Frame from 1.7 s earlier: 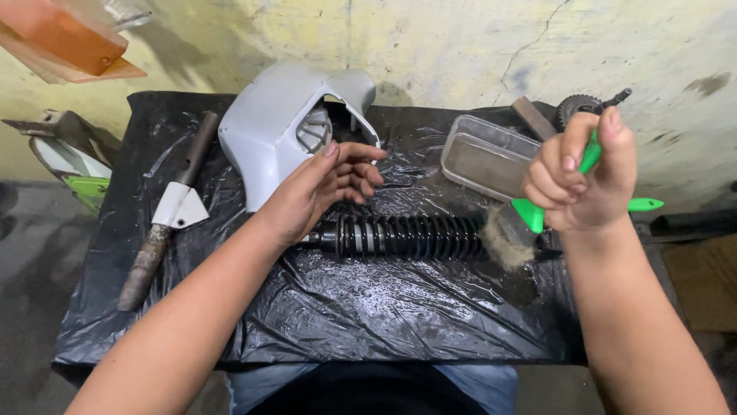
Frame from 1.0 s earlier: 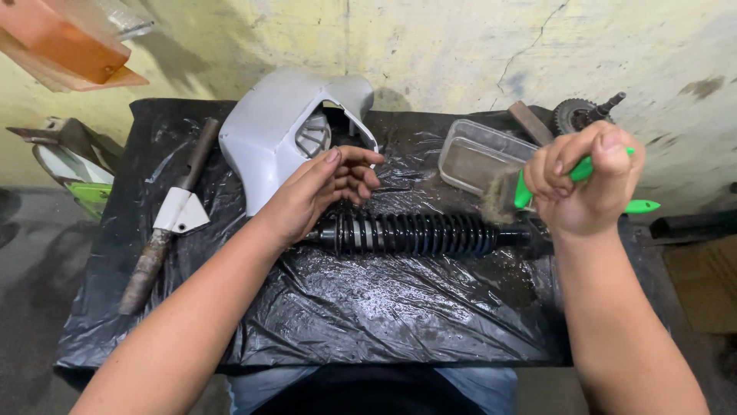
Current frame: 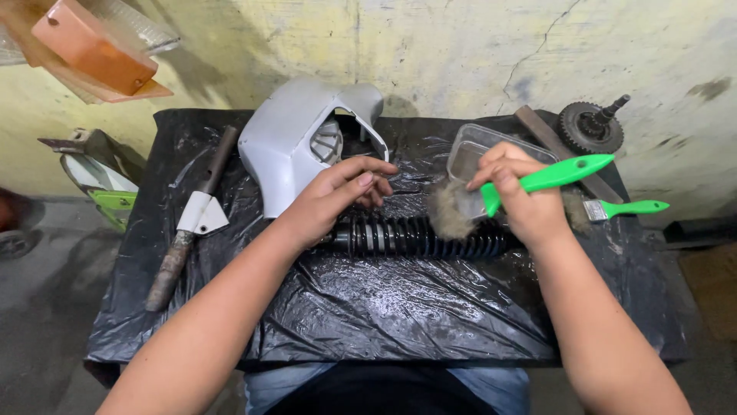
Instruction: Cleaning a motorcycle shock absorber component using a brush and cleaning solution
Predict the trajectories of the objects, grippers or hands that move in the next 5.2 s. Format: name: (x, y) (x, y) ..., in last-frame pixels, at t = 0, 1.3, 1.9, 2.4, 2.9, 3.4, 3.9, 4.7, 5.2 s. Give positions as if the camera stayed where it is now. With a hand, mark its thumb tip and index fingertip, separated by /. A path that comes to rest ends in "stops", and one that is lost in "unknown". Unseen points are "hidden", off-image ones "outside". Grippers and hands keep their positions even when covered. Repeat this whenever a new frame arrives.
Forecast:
large green-handled paintbrush: (518, 188) (525, 202) (529, 204) (520, 214) (520, 204) (507, 210) (505, 209) (505, 198) (521, 198)
right hand: (496, 167)/(472, 182) (493, 182)/(482, 216) (493, 179)/(488, 201) (485, 196)/(480, 226) (483, 186)/(479, 209) (470, 194)/(469, 206) (473, 194)/(461, 218) (478, 172)/(468, 206) (491, 176)/(483, 202)

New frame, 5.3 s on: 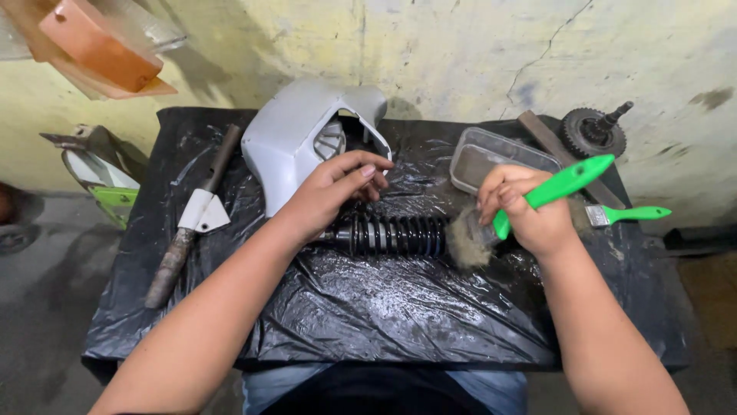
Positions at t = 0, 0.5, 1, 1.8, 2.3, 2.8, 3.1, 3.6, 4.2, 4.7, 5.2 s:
large green-handled paintbrush: (524, 207) (516, 207) (499, 212) (474, 208) (466, 207) (470, 209) (486, 215) (500, 214) (497, 212) (512, 212) (505, 216)
right hand: (495, 191)/(482, 220) (486, 186)/(476, 213) (464, 200)/(463, 208) (447, 200)/(447, 185) (439, 201)/(444, 186) (447, 195)/(447, 189) (465, 191)/(453, 209) (474, 197)/(464, 216) (474, 195)/(465, 213) (486, 195)/(477, 215) (485, 191)/(474, 208)

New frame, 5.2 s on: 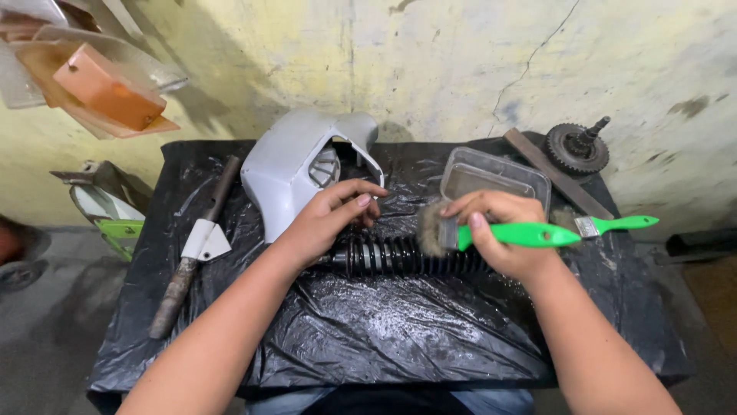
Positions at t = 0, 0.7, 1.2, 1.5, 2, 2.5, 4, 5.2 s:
large green-handled paintbrush: (489, 234) (484, 249) (481, 255) (477, 269) (452, 276) (450, 285) (498, 225) (498, 220)
right hand: (469, 212)/(460, 228) (462, 226)/(463, 245) (468, 232)/(457, 249) (457, 249)/(452, 268) (433, 272)/(430, 266) (428, 278)/(424, 281) (481, 198)/(478, 233) (478, 204)/(497, 224)

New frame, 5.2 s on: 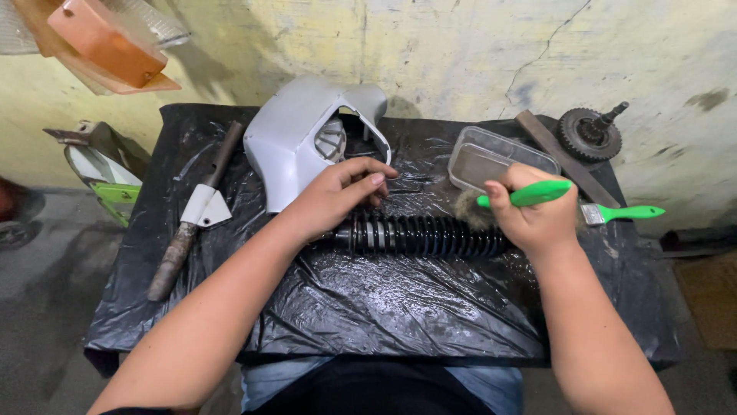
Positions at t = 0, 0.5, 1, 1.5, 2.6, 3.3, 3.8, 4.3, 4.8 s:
large green-handled paintbrush: (507, 199) (519, 193) (517, 196) (510, 203) (475, 231) (461, 248) (495, 209) (531, 197) (545, 123)
left hand: (381, 175)/(394, 172) (381, 175)/(393, 169) (379, 173)/(392, 168) (379, 171)/(392, 167) (380, 171)/(393, 167) (379, 171)/(392, 166) (377, 167)/(390, 165) (378, 170)/(390, 164) (368, 189)/(393, 176)
right hand: (488, 181)/(505, 203) (510, 173)/(520, 201) (505, 171)/(527, 206) (497, 183)/(511, 210) (453, 217)/(465, 229) (438, 238)/(451, 241) (479, 189)/(508, 215) (514, 176)/(522, 210) (536, 99)/(528, 131)

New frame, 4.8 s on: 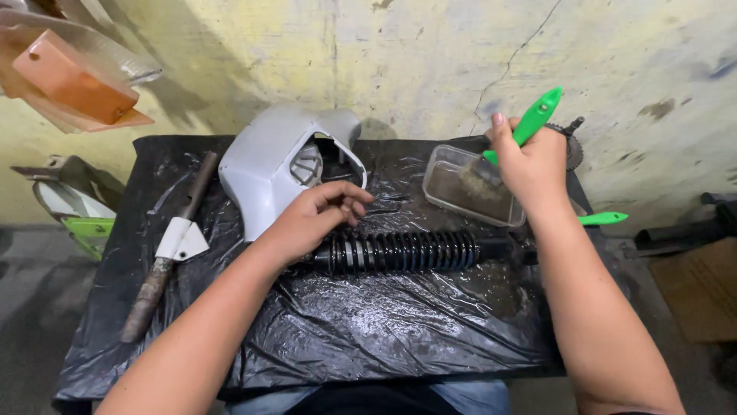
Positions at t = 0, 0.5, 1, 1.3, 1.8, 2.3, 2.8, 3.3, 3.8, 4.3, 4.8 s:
large green-handled paintbrush: (510, 142) (491, 148) (521, 148) (503, 154) (499, 138) (481, 146) (475, 149) (474, 149) (522, 132) (551, 121) (505, 141)
left hand: (346, 213)/(370, 198) (350, 212)/(370, 199) (358, 215)/(374, 203) stops
right hand: (500, 120)/(495, 149) (479, 132)/(473, 143) (532, 116)/(518, 141) (499, 128)/(495, 144) (500, 131)/(506, 115) (473, 143)/(484, 126) (468, 145)/(477, 130) (470, 145)/(478, 131) (537, 118)/(533, 126) (579, 113)/(565, 123) (505, 127)/(512, 129)

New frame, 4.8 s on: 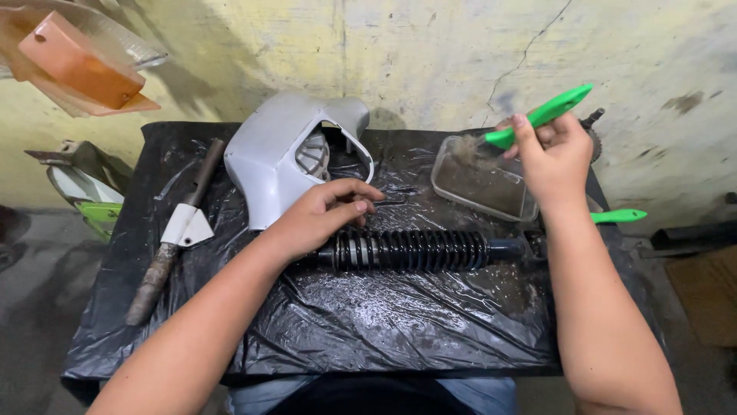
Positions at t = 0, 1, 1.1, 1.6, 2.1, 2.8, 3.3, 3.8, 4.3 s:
large green-handled paintbrush: (518, 131) (512, 139) (532, 132) (520, 137) (516, 143) (522, 130) (436, 204) (453, 206) (401, 209)
left hand: (366, 204)/(381, 194) (367, 210)/(380, 202) (367, 210)/(380, 204) (367, 207)/(382, 199) (364, 209)/(378, 201) (366, 207)/(380, 199) (331, 164)/(368, 171) (319, 157)/(367, 172) (334, 162)/(367, 175)
right hand: (519, 117)/(527, 119) (514, 128)/(518, 135) (534, 117)/(530, 121) (516, 119)/(512, 119) (507, 124)/(509, 133) (537, 111)/(533, 115) (446, 185)/(437, 190) (448, 190)/(446, 200) (406, 203)/(402, 197)

